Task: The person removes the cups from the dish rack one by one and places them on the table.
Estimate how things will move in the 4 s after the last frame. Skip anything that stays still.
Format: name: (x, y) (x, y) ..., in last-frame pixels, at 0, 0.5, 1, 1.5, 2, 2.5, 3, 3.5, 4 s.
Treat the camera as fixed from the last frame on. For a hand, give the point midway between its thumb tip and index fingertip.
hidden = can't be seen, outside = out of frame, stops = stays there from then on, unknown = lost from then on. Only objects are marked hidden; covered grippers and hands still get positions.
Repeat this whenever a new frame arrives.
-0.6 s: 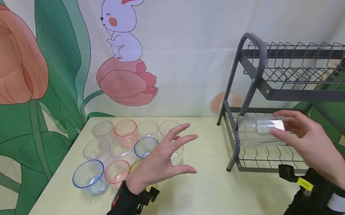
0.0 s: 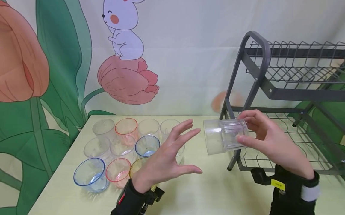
clear ribbed plastic cup: (225, 136) (213, 142) (205, 141) (199, 143) (193, 151) (184, 164) (181, 171) (178, 175) (177, 175)
left hand: (193, 147) (193, 146) (189, 142) (185, 142) (183, 148) (180, 160) (179, 166) (176, 169) (175, 170)
right hand: (226, 125) (214, 129) (207, 129) (202, 131) (201, 134) (202, 135) (200, 136) (200, 132) (196, 131)

